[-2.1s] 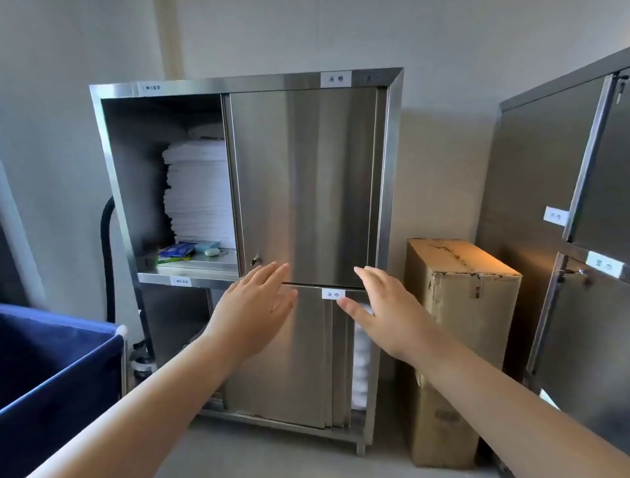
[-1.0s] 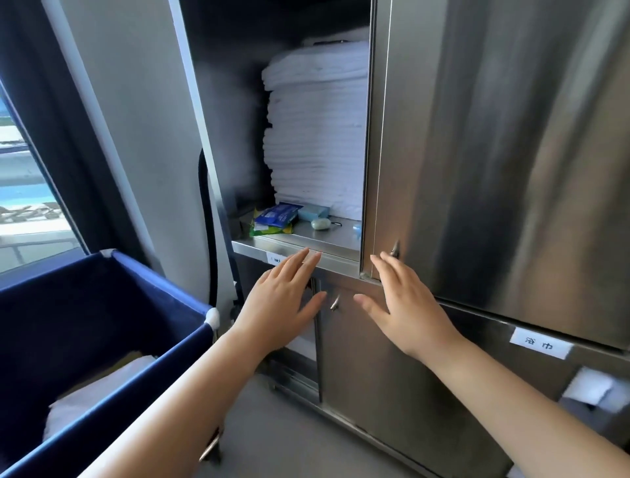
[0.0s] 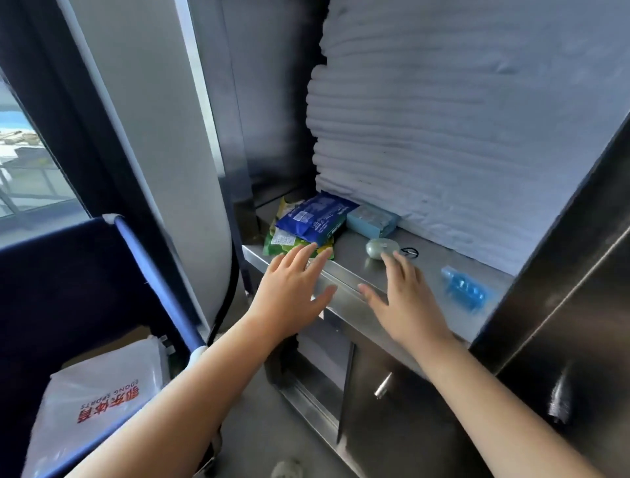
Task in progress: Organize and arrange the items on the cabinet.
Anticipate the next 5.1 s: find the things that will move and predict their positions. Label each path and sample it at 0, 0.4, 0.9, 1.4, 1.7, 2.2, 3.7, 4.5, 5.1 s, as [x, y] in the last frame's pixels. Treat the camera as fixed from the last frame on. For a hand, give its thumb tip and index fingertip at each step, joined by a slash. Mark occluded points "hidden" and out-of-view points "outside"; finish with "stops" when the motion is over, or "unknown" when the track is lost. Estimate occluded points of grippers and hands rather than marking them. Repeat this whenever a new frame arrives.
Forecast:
pale green oval case with clip: [382, 248] [382, 248] [381, 249] [394, 251] [404, 243] [410, 229] [404, 216] stops
small blue spray bottle: [465, 289] [465, 289] [465, 289] [465, 289] [465, 289] [465, 289] [450, 258] [442, 255] [449, 242]
left hand: [336, 284]/[330, 244] [342, 247]/[348, 219] [361, 260]/[370, 242] [374, 266]/[385, 246] [380, 255]/[394, 243] [389, 245]/[404, 226] [389, 260]/[399, 257] stops
right hand: [359, 286]/[382, 250] [369, 254]/[391, 232] [379, 266]/[391, 245] [394, 266]/[405, 252] [403, 257]/[415, 247] [430, 258]/[451, 239] [452, 273]/[468, 260] [451, 269]/[457, 255] [453, 257]/[467, 245]

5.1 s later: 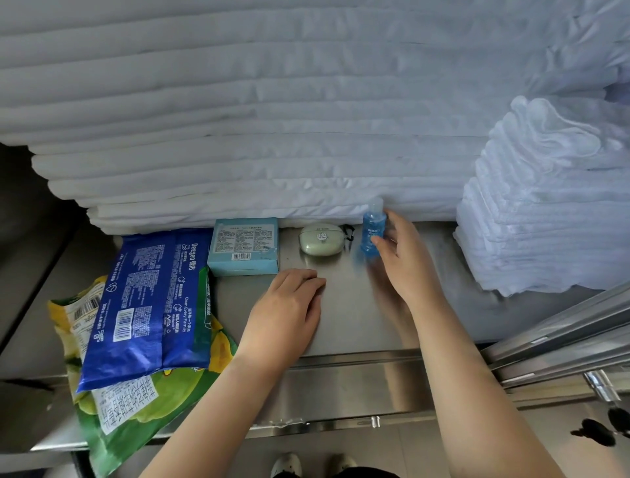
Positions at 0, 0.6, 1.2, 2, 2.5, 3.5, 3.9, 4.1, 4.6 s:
small teal box: [244, 245] [244, 245] [250, 247] [275, 275] [278, 282] [296, 266] [300, 274] [290, 295] [281, 313]
left hand: [316, 295]/[322, 282] [318, 295]/[323, 281] [256, 280]/[240, 221] [272, 295]/[261, 255] [256, 303]/[241, 261] [324, 325]/[256, 254] [289, 307]/[269, 235] [274, 317]/[278, 238] [263, 322]/[290, 262]
right hand: [374, 237]/[377, 213] [369, 239]/[373, 221] [334, 290]/[330, 268] [299, 307]/[302, 256] [309, 294]/[307, 253] [330, 273]/[335, 252] [330, 303]/[343, 248] [322, 333]/[325, 240] [303, 346]/[306, 274]

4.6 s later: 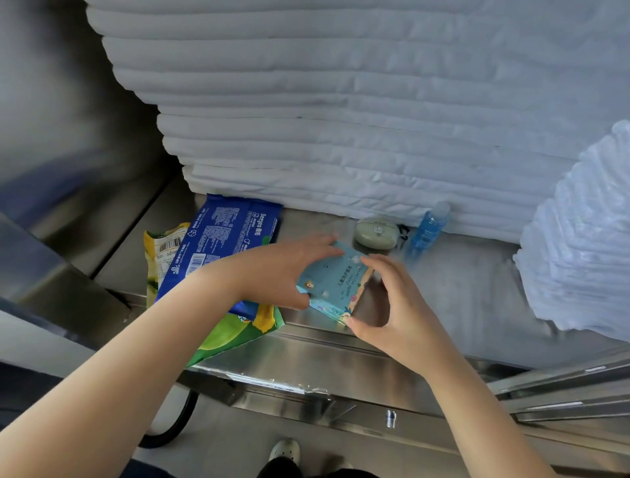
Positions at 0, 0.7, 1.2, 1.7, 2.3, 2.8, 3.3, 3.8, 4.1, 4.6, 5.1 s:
small teal box: [335, 282] [322, 263] [322, 227] [325, 247] stops
blue Deeyeo wipes pack: [222, 246] [222, 246] [222, 246] [219, 256] [200, 243] [211, 218] [221, 225] [245, 237] [247, 229] [255, 235] [329, 242]
left hand: [311, 292]/[345, 245] [288, 291]/[292, 271] [296, 239]/[303, 221] [206, 323]/[204, 277] [173, 281]/[183, 263] [146, 214]/[143, 197] [156, 257]/[157, 231] [190, 304]/[172, 244] [193, 280]/[189, 233] [232, 289]/[208, 231] [340, 309]/[274, 241]
right hand: [344, 322]/[359, 258] [352, 292]/[353, 276] [352, 249]/[352, 235] [277, 283]/[259, 261] [264, 256]/[255, 243] [260, 203]/[251, 191] [273, 198]/[264, 188] [281, 201]/[273, 187] [287, 202]/[276, 190] [301, 203]/[290, 204] [364, 254]/[366, 252]

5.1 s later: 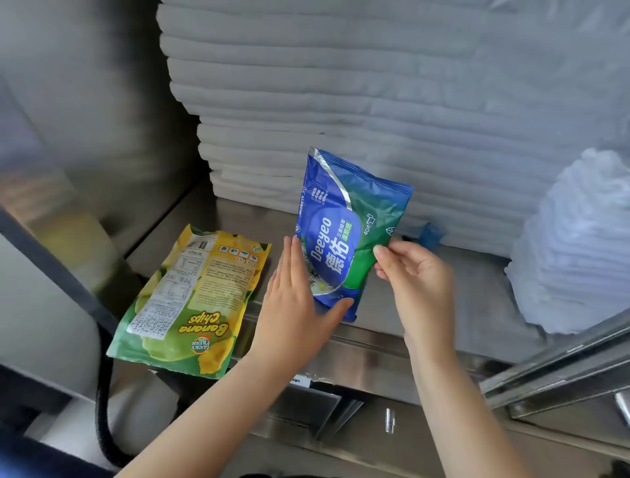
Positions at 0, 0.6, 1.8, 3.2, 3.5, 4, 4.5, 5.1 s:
blue Deeyeo wipes pack: [348, 232] [357, 230] [351, 298] [347, 300] [344, 297] [320, 296] [276, 299] [225, 284]
green and yellow banana chips bag: [194, 301] [194, 301] [194, 301] [202, 299] [202, 297] [168, 328] [91, 422] outside
left hand: [351, 298]/[297, 233] [363, 295]/[303, 228] [342, 310]/[337, 262] [209, 388]/[213, 301] [175, 365]/[215, 308] [167, 373]/[197, 328] [111, 449]/[137, 403] outside/[108, 444]
right hand: [376, 247]/[378, 245] [385, 249]/[396, 223] [345, 313]/[344, 269] [338, 334]/[331, 278] [332, 333]/[329, 278] [304, 333]/[288, 285] [268, 341]/[235, 298] [251, 291]/[203, 287]

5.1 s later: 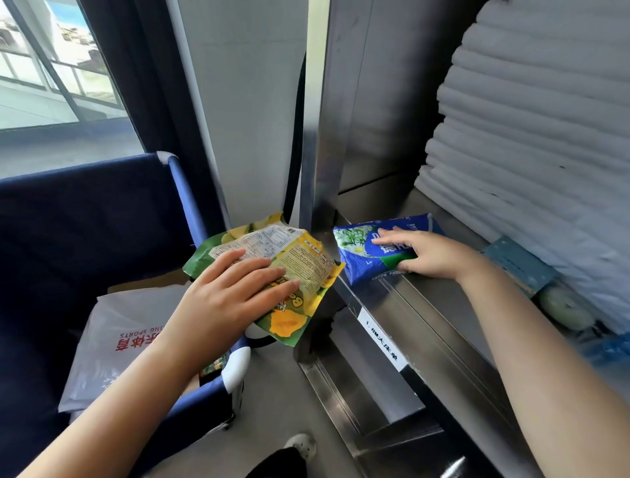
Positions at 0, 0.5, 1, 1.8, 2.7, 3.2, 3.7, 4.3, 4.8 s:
blue Deeyeo wipes pack: [387, 247] [396, 226] [391, 211] [384, 197] stops
green and yellow banana chips bag: [268, 276] [277, 275] [291, 275] [345, 255] [449, 286] [466, 282] [498, 244] [473, 237] [418, 206]
left hand: [275, 291]/[293, 277] [282, 295]/[302, 277] [291, 285]/[313, 276] [351, 267]/[376, 251] [419, 258]/[444, 222] [429, 261]/[436, 228] [442, 273]/[454, 220] [436, 288]/[447, 226] [408, 215]/[396, 183]
right hand: [401, 265]/[371, 240] [388, 255]/[392, 222] [386, 238]/[385, 219] [418, 302]/[419, 254] [501, 333]/[502, 321] [512, 328]/[513, 318] [516, 303]/[539, 282] [481, 302]/[503, 261] [429, 248]/[435, 220]

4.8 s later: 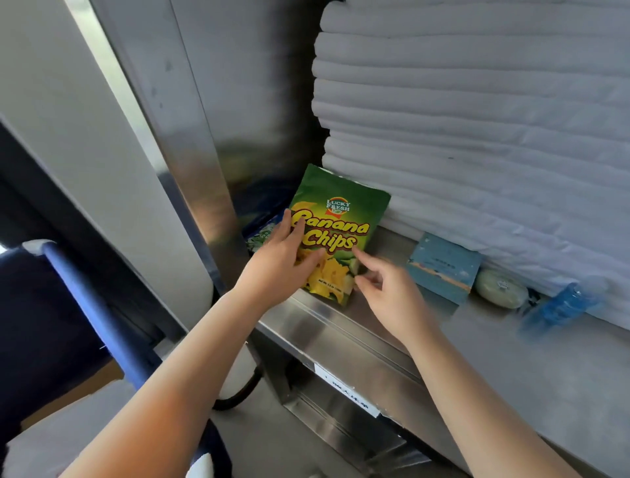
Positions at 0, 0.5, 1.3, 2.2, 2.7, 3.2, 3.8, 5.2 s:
pale green oval case with clip: [502, 289] [502, 289] [502, 289] [502, 289] [502, 289] [502, 289] [502, 289] [475, 281]
small teal box: [444, 267] [444, 267] [444, 267] [444, 267] [444, 267] [440, 263] [376, 234] [377, 237]
green and yellow banana chips bag: [333, 233] [319, 228] [299, 231] [289, 229] [292, 227] [296, 230] [295, 228] [294, 233]
left hand: [325, 249]/[302, 213] [312, 244]/[298, 214] [308, 270]/[300, 228] [308, 252]/[294, 220] [305, 249]/[287, 218] [310, 264]/[312, 245] [308, 262]/[313, 243] [449, 285]/[490, 270]
right hand: [357, 276]/[353, 244] [337, 272]/[331, 241] [329, 249]/[325, 225] [304, 206]/[303, 189] [319, 224]/[325, 202] [427, 287]/[434, 252] [362, 251]/[369, 217] [538, 310]/[548, 307]

